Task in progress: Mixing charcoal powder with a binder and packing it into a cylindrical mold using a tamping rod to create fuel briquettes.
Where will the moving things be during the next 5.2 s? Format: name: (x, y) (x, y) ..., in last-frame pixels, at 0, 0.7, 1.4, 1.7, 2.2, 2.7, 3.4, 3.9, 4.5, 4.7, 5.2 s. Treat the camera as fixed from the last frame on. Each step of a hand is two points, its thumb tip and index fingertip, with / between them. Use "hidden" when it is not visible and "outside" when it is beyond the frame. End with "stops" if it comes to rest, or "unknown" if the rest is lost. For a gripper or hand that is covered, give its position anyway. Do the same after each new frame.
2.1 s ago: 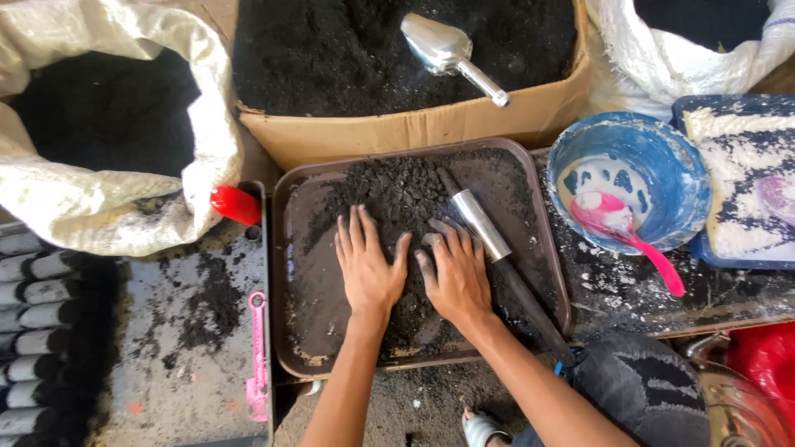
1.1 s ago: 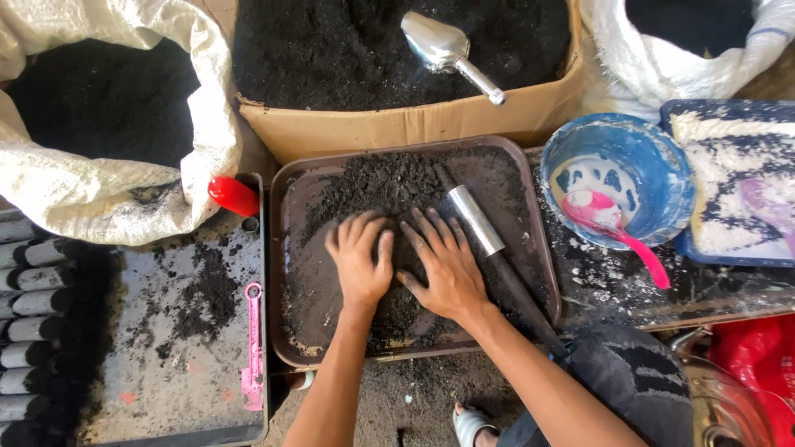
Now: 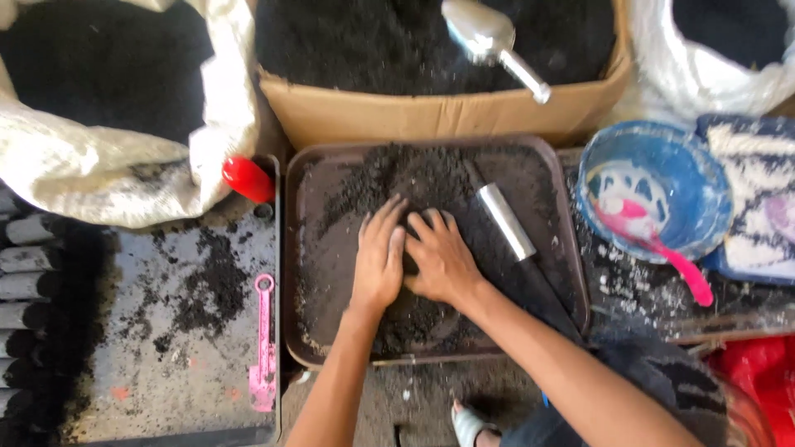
silver metal tube mold: (507, 222) (507, 222) (507, 222) (507, 222) (507, 222) (507, 222) (507, 222) (507, 222) (479, 197) (385, 117) (309, 316)
long dark tamping rod: (529, 264) (529, 264) (529, 264) (529, 264) (529, 264) (529, 264) (529, 264) (526, 267) (530, 258) (516, 252) (515, 226)
damp black charcoal mixture: (410, 236) (410, 239) (404, 242) (403, 241) (412, 243) (427, 247) (418, 249) (419, 244) (411, 251) stops
left hand: (398, 229)/(408, 203) (372, 169)/(362, 147) (380, 224)/(387, 208) (387, 227)/(379, 208) (420, 241)/(405, 203) (463, 247)/(446, 212) (454, 223)/(442, 223) (476, 230)/(456, 200) (482, 206)/(496, 206) (404, 137)/(416, 124) (342, 312)/(323, 288)
right hand: (405, 275)/(399, 240) (390, 251)/(400, 238) (396, 253)/(400, 231) (397, 238)/(401, 226) (426, 269)/(411, 224) (471, 263)/(462, 238) (487, 214)/(475, 202) (520, 276)/(534, 240) (529, 268)/(537, 220) (530, 291)/(525, 239) (511, 230)/(514, 207)

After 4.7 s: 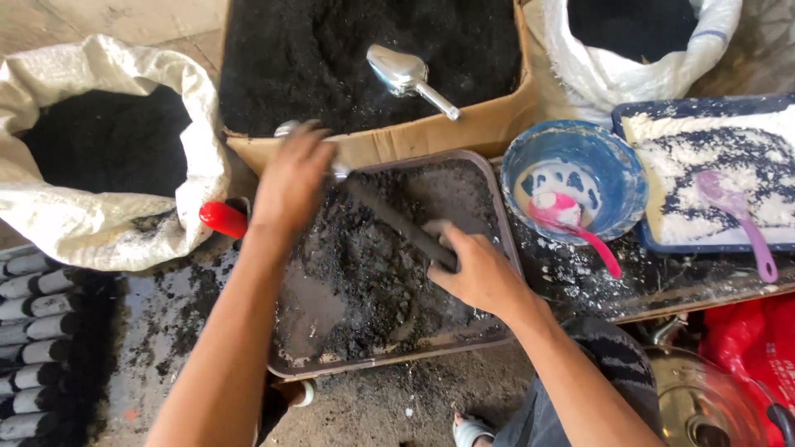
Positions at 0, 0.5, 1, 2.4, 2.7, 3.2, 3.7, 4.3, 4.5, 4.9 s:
silver metal tube mold: (313, 151) (266, 323) (275, 293) (284, 290) stops
long dark tamping rod: (429, 246) (442, 229) (384, 254) stops
left hand: (327, 165)/(333, 153) (292, 314)/(276, 296) (292, 292)/(280, 277) (292, 297)/(283, 281) stops
right hand: (429, 275)/(426, 234) (439, 230)/(442, 210) (399, 281)/(393, 258) (335, 267)/(334, 236) (365, 269)/(361, 235) (344, 252)/(356, 232) (355, 264)/(369, 240) (364, 260)/(374, 241) (348, 257)/(365, 242) (257, 288)/(267, 270)

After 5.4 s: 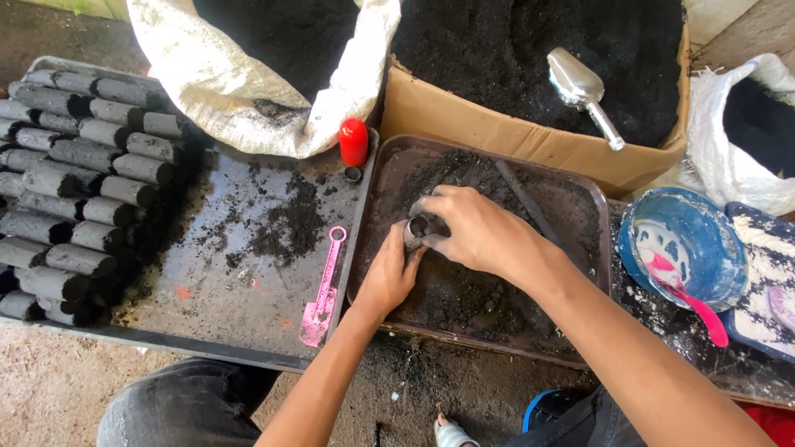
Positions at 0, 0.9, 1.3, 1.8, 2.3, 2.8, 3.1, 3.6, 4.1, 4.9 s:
long dark tamping rod: (550, 236) (550, 236) (550, 236) (550, 236) (550, 236) (550, 236) (550, 236) (550, 236) (550, 236) (571, 253)
right hand: (428, 241)/(423, 212) (508, 293)/(508, 267) (522, 254)/(522, 234) (472, 239)/(471, 219) (440, 222)/(435, 192) (434, 241)/(428, 206) (441, 259)/(431, 231) (512, 321)/(502, 299) (499, 302)/(495, 293) (569, 297)/(584, 256)

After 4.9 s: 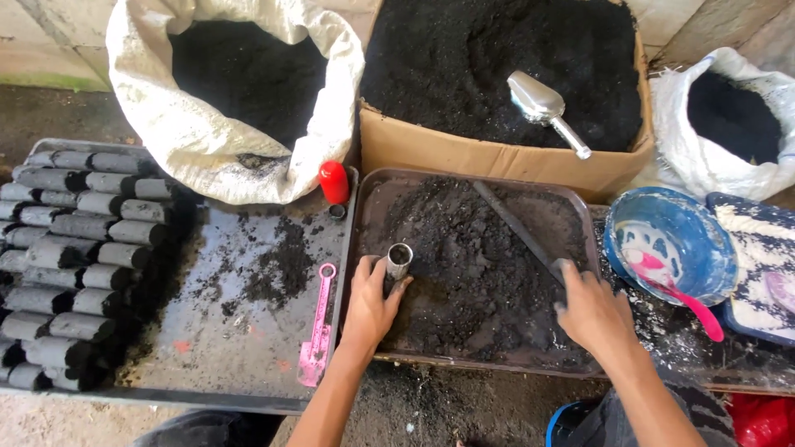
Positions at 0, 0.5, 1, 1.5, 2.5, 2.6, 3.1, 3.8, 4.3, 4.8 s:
long dark tamping rod: (551, 264) (574, 287) (580, 171) (550, 156) (396, 210) (392, 208) (409, 198) (408, 197) (624, 119) (511, 193)
left hand: (411, 282)/(395, 265) (411, 279)/(398, 268) (406, 278)/(395, 271) (402, 279)/(395, 265) (430, 280)/(413, 266) (423, 262)/(410, 260) (420, 262)/(410, 267) (422, 263)/(416, 268) (419, 250)/(405, 238) (420, 247)/(418, 255)
right hand: (555, 308)/(565, 266) (569, 285)/(550, 268) (578, 128)/(575, 170) (569, 118)/(516, 194) (359, 200)/(383, 234) (355, 206)/(379, 236) (365, 194)/(394, 229) (365, 194)/(372, 204) (631, 75)/(609, 110) (475, 175)/(490, 177)

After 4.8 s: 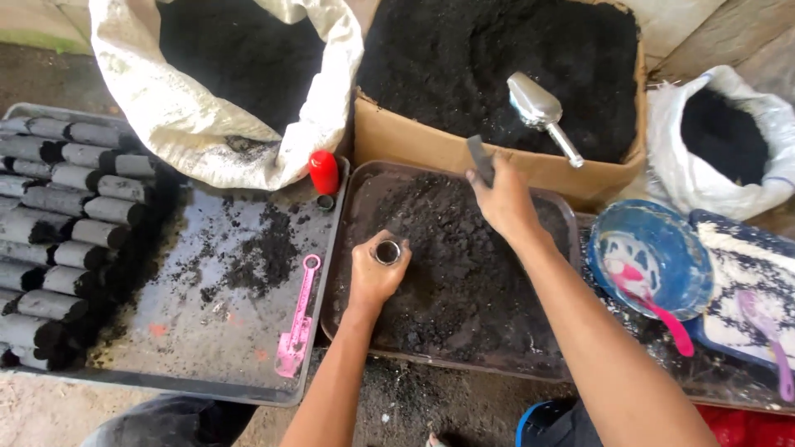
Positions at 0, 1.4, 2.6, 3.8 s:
long dark tamping rod: (501, 195) (513, 254) (518, 246) (502, 175)
right hand: (466, 173)/(481, 176) (402, 268)/(403, 253) (489, 232)/(500, 220) (441, 177)/(448, 196)

